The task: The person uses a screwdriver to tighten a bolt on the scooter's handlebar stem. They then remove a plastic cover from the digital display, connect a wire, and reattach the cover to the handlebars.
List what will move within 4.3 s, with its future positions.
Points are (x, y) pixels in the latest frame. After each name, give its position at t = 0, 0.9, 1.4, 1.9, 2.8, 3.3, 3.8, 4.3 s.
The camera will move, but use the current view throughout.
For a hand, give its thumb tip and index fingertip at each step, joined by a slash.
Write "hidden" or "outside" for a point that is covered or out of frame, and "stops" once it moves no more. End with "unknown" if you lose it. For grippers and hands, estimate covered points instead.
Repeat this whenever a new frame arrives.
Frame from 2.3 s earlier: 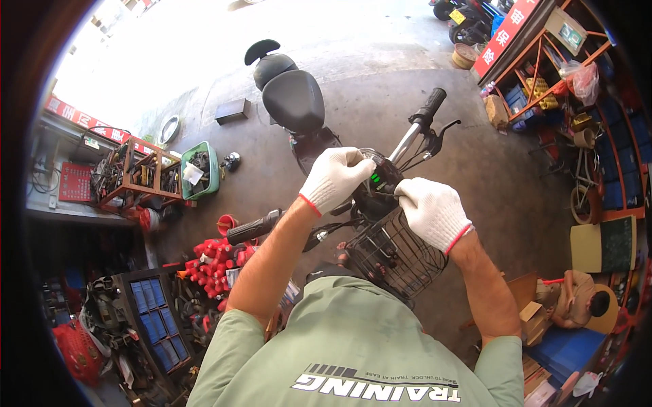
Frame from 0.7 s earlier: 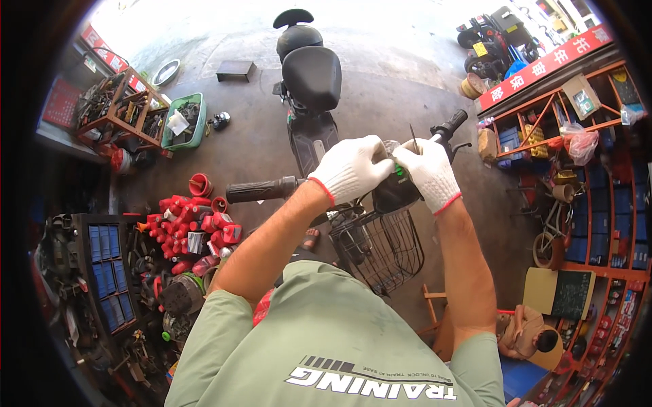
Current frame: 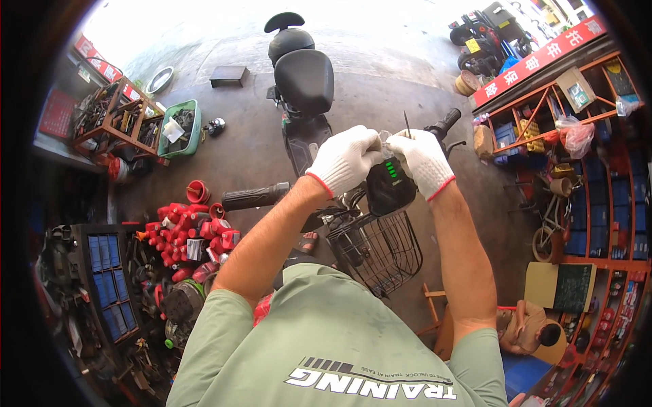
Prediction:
thin metal screwdriver: (407, 126) (391, 133) (386, 132) (383, 126) (381, 121) (385, 120) stops
right hand: (389, 140)/(391, 152) (386, 150)/(386, 143) (384, 149)/(386, 145) (384, 145)/(385, 140) (385, 142)/(383, 136) (387, 141)/(384, 135) stops

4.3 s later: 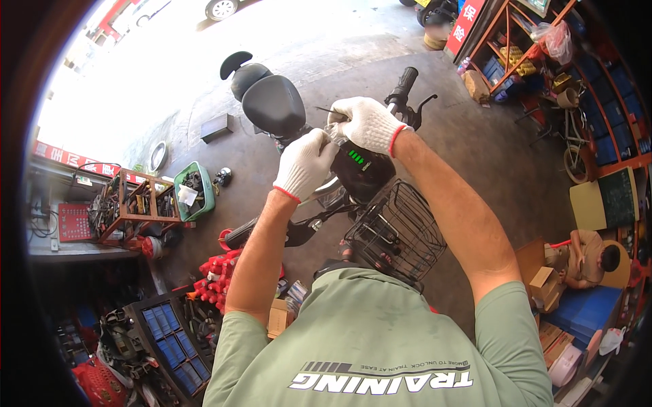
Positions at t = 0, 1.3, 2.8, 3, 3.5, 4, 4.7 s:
thin metal screwdriver: (329, 111) (327, 109) (343, 209) (382, 241) (389, 247) (394, 239) (401, 228)
small clear plastic cover: (334, 133) (333, 131) (335, 181) (318, 171) (319, 152) hidden hidden
left hand: (334, 146)/(327, 148) (336, 146)/(328, 146) (320, 194)/(334, 185) (299, 181)/(313, 172) (320, 152)/(314, 162) (346, 139)/(325, 160) (292, 141)/(299, 147)
right hand: (336, 126)/(335, 125) (337, 123)/(337, 123) (360, 225)/(359, 209) (385, 246)/(384, 242) (395, 251)/(393, 248) (400, 248)/(397, 246) (406, 242)/(403, 240)

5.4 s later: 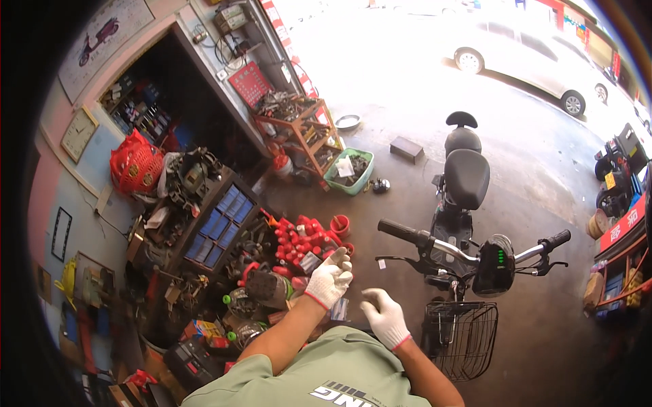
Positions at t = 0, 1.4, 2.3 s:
thin metal screwdriver: hidden (306, 192) (299, 161)
left hand: (340, 265)/(342, 251) (299, 186)/(303, 187) (284, 167)/(289, 166)
right hand: (365, 303)/(367, 295) (310, 195)/(310, 199) (310, 155)/(310, 159)

